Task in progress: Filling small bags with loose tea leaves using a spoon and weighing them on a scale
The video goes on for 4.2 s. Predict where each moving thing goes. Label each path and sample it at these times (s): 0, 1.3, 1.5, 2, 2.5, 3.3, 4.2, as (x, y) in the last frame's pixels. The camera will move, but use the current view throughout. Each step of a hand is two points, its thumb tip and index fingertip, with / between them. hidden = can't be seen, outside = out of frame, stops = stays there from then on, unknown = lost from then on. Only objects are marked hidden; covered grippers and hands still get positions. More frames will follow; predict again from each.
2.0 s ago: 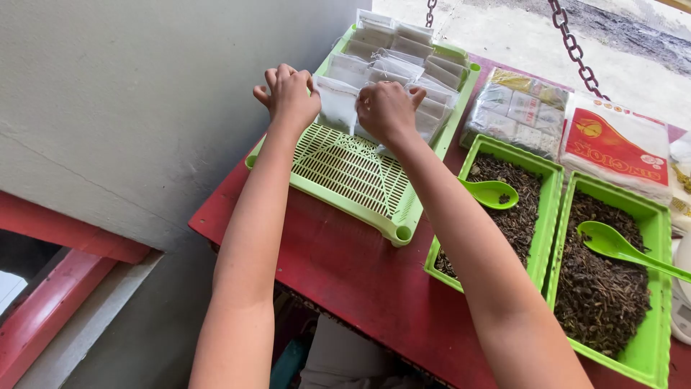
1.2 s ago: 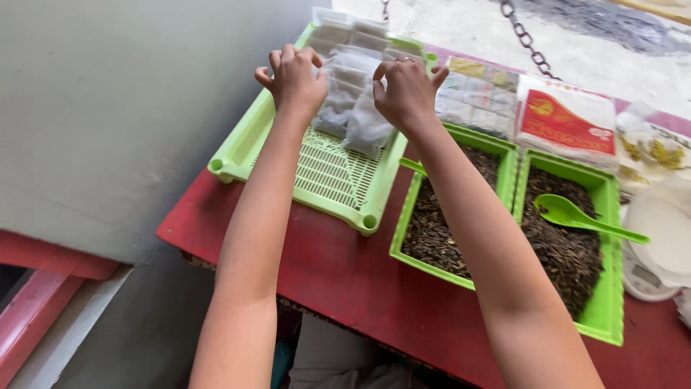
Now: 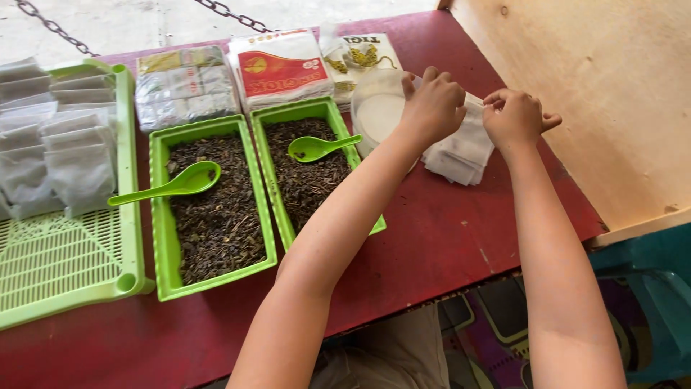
white drawstring tea bag: (472, 130) (424, 82) (353, 70) (347, 86) (383, 67) (369, 64) (234, 129)
left hand: (458, 110)/(454, 115) (407, 73)/(408, 69) (334, 52)/(327, 47) (335, 79)/(328, 92) (370, 69)/(365, 63) (364, 61)/(359, 62) (210, 113)/(207, 111)
right hand: (496, 110)/(481, 109) (437, 53)/(434, 51) (369, 35)/(367, 33) (372, 39)/(367, 44) (391, 125)/(421, 83) (393, 29)/(397, 18) (262, 105)/(260, 89)

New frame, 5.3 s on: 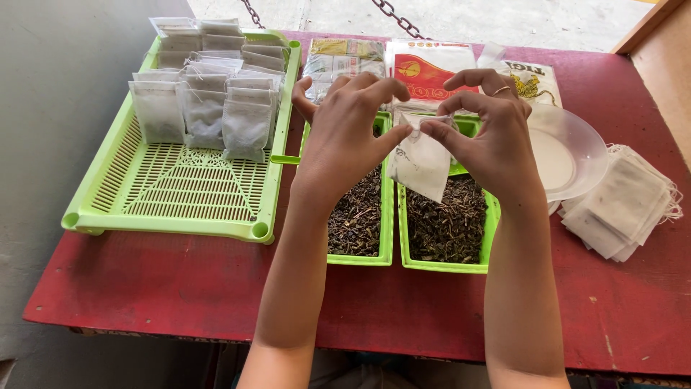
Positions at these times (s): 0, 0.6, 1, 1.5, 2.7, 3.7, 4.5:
white drawstring tea bag: (421, 155) (413, 147) (405, 149) (409, 138) (418, 149) (414, 145) (405, 148)
left hand: (414, 129)/(408, 105) (404, 121)/(400, 115) (416, 125)/(408, 129) (409, 122)/(404, 121) (448, 142)/(418, 118) (422, 122)/(413, 122) (418, 130)/(404, 129)
right hand: (421, 126)/(437, 122) (453, 95)/(432, 110) (420, 135)/(414, 116) (423, 136)/(418, 109) (437, 115)/(437, 108) (440, 126)/(448, 109) (430, 131)/(445, 123)

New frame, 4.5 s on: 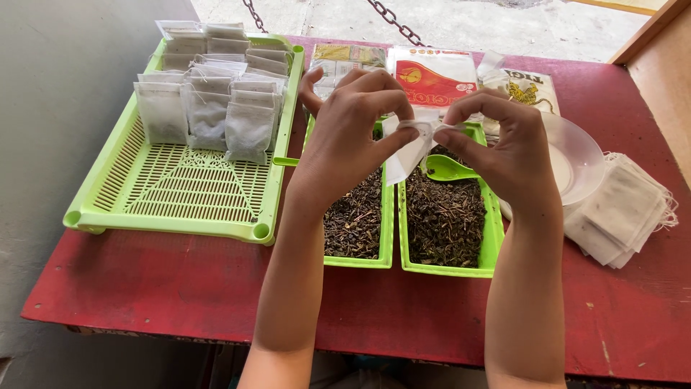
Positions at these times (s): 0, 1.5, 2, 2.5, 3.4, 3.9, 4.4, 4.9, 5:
white drawstring tea bag: (407, 151) (436, 133) (446, 120) (435, 125) (422, 120) (401, 122) (403, 125) stops
green plastic spoon: (450, 169) (450, 169) (450, 169) (450, 169) (450, 169) (450, 169) (456, 172) (450, 155) (448, 154)
left hand: (420, 135)/(406, 132) (427, 128)/(413, 127) (445, 153)/(429, 97) (416, 163)/(411, 116) (409, 150)/(409, 102) (397, 150)/(386, 110) (403, 153)/(388, 115) (400, 158)/(393, 112) (386, 154)/(391, 111)
right hand: (432, 135)/(446, 128) (457, 112)/(464, 105) (478, 104)/(491, 90) (459, 131)/(473, 97) (443, 123)/(446, 106) (497, 161)/(497, 161) (493, 188)/(497, 181) (483, 148)/(480, 147) (471, 141)/(467, 134)

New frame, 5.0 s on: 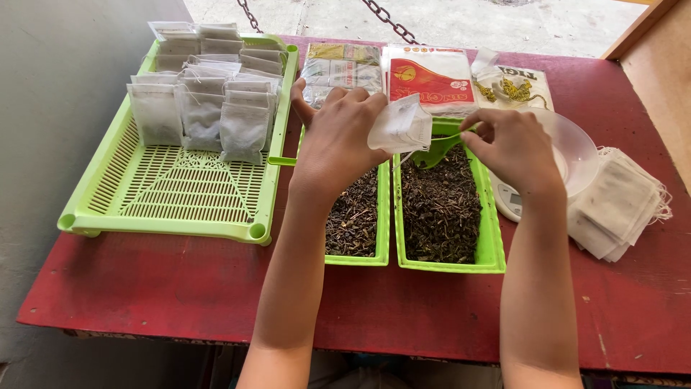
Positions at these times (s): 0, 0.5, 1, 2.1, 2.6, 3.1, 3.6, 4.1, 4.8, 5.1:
white drawstring tea bag: (399, 126) (399, 131) (398, 136) (412, 165) (411, 157) (388, 148) (393, 151) (395, 154) (399, 157) (401, 160)
green plastic spoon: (438, 150) (448, 131) (448, 167) (476, 133) (453, 119) (466, 142) (447, 147) (447, 164) (475, 152) (481, 137)
left hand: (380, 152)/(384, 110) (378, 153)/(380, 117) (383, 161)/(382, 124) (415, 199)/(393, 173) (420, 191)/(406, 162) (388, 181)/(367, 160) (391, 186)/(371, 160) (391, 187)/(373, 160) (395, 192)/(377, 162) (394, 190)/(381, 163)
right hand: (465, 138)/(461, 131) (466, 128)/(461, 120) (462, 153)/(456, 157) (535, 104)/(519, 106) (514, 132)/(504, 114) (490, 129)/(480, 120) (465, 147)/(453, 140) (465, 160)/(455, 160) (508, 125)/(498, 132) (545, 105)/(523, 113)

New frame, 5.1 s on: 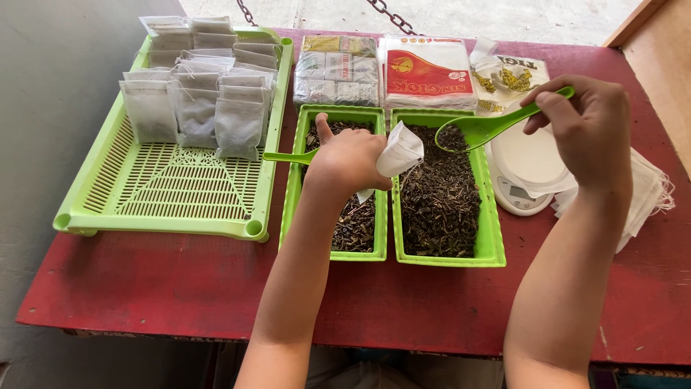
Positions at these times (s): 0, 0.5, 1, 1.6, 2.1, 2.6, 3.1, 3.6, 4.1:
white drawstring tea bag: (398, 153) (411, 162) (408, 150) (389, 136) (400, 134) (433, 115) (441, 107) (442, 93) (438, 86)
green plastic spoon: (478, 129) (449, 122) (438, 104) (455, 151) (443, 155) stops
left hand: (392, 184)/(379, 157) (413, 193)/(396, 172) (415, 184)/(397, 162) (396, 169)/(376, 145) (408, 169)/(387, 142) (452, 149)/(415, 126) (429, 135)/(408, 116) (428, 144)/(406, 145) (420, 145)/(416, 135)
right hand: (545, 95)/(522, 103) (522, 95)/(506, 96) (521, 106)/(507, 96) (488, 128)/(477, 131) (485, 119)/(483, 116) (445, 119)/(451, 129) (469, 95)/(477, 111) (468, 113)/(458, 87) (462, 107)/(468, 116)

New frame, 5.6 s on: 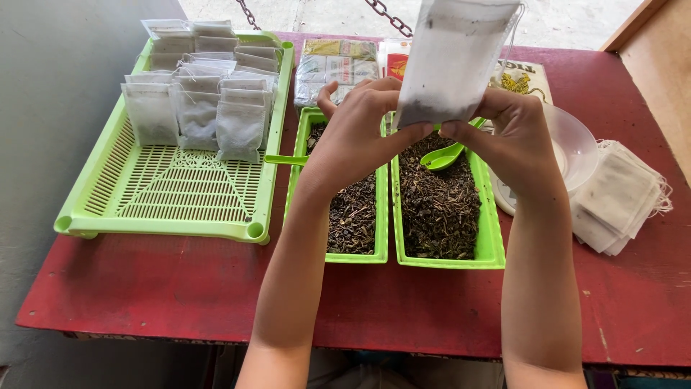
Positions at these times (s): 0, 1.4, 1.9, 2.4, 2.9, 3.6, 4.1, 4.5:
white drawstring tea bag: (450, 62) (475, 95) (469, 99) (461, 125) (452, 133) (456, 125) (447, 121) (437, 132)
left hand: (432, 126)/(415, 132) (432, 136)/(432, 135) (442, 155)/(416, 154) (437, 132)/(428, 124) (421, 120)/(425, 128) (439, 138)/(432, 133) (451, 133)/(440, 111) (440, 118)/(436, 113)
right hand: (439, 131)/(445, 117) (447, 129)/(454, 107) (447, 127)/(459, 119) (447, 127)/(456, 111) (440, 141)/(439, 117) (464, 108)/(460, 103) (456, 109)/(458, 108) (453, 114)/(452, 105)

